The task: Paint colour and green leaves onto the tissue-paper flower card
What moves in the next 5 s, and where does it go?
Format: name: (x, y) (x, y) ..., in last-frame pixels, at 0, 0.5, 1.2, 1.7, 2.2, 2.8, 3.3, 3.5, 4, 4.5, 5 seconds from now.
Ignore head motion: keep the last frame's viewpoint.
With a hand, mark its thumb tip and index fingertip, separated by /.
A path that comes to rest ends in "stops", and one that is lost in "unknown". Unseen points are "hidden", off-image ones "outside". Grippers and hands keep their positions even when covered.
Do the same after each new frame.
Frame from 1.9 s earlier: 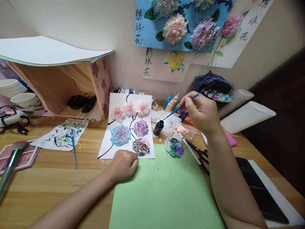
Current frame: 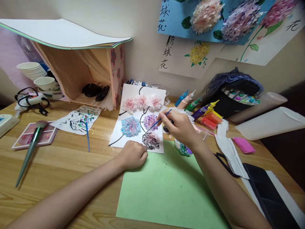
thin blue paintbrush: (159, 122) (161, 119) (162, 118) (203, 101) (202, 102) (166, 117) (161, 119) (164, 118) (162, 119) (163, 119) (165, 116)
right hand: (160, 115)/(159, 123) (162, 114)/(160, 123) (163, 113)/(161, 121) (210, 91)/(201, 101) (209, 91)/(200, 102) (165, 114)/(163, 121) (162, 115)/(160, 122) (164, 114)/(161, 122) (162, 115)/(161, 123) (163, 113)/(163, 122) (165, 111)/(165, 119)

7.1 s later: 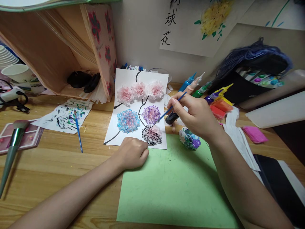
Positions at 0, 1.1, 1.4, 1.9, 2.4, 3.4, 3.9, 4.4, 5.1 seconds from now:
thin blue paintbrush: (170, 109) (221, 83) (225, 82) (217, 84) (221, 83) (182, 127) (175, 125) (176, 124) (179, 123)
white card with tissue-paper flowers: (139, 107) (139, 107) (139, 107) (139, 107) (139, 107) (138, 117) stops
left hand: (145, 148)/(141, 155) (142, 146)/(139, 153) (142, 146)/(139, 153) (143, 148)/(140, 155) (144, 149)/(141, 157) (146, 163)/(143, 168) stops
right hand: (171, 101)/(169, 109) (235, 66)/(216, 88) (242, 63)/(221, 86) (225, 70)/(211, 88) (232, 69)/(214, 86) (193, 122)/(183, 128) (184, 119)/(176, 127) (185, 117)/(177, 124) (189, 115)/(180, 124)

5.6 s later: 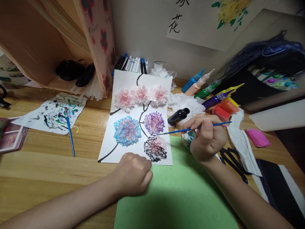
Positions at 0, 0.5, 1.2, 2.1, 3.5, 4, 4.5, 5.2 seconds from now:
thin blue paintbrush: (192, 129) (189, 129) (188, 128) (282, 107) (203, 143) (200, 144) (199, 145) (205, 150)
right hand: (207, 121)/(192, 130) (202, 120)/(189, 130) (197, 121)/(185, 130) outside/(247, 101) (219, 146)/(209, 147) (215, 142)/(204, 144) (213, 143)/(204, 145) (224, 153)/(210, 153)

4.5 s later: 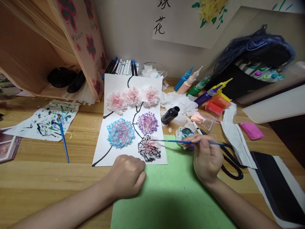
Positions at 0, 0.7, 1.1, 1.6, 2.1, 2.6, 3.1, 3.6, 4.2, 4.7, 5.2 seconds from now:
thin blue paintbrush: (190, 142) (195, 147) (202, 149) (291, 93) (232, 96) (272, 113) (187, 147) (186, 147) (190, 148) (198, 158) (190, 153)
left hand: (139, 169)/(137, 177) (139, 169)/(137, 177) (139, 169)/(137, 177) (138, 164)/(136, 173) (138, 163)/(137, 171) (139, 163)/(136, 170) (140, 164)/(137, 170) (140, 164)/(136, 170) (141, 164)/(137, 172) stops
right hand: (203, 140)/(194, 143) (212, 148)/(199, 149) (224, 151)/(207, 151) outside/(258, 98) (253, 85)/(218, 99) (303, 103)/(244, 115) (191, 141)/(181, 148) (190, 140)/(180, 148) (196, 142)/(182, 147) (207, 163)/(195, 159) (200, 156)/(189, 151)

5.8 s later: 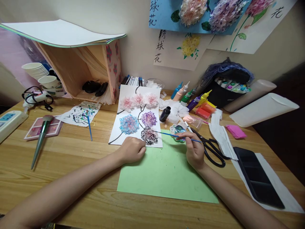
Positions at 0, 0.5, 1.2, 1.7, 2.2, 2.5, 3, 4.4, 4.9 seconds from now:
thin blue paintbrush: (179, 137) (182, 137) (186, 137) (198, 106) (195, 106) (198, 106) (177, 136) stops
right hand: (187, 138)/(178, 136) (189, 138)/(181, 137) (195, 137)/(186, 135) (206, 104)/(195, 107) (202, 104)/(191, 107) (210, 103)/(196, 107) (185, 137)/(178, 138) (184, 140)/(177, 139) (187, 138)/(179, 139)

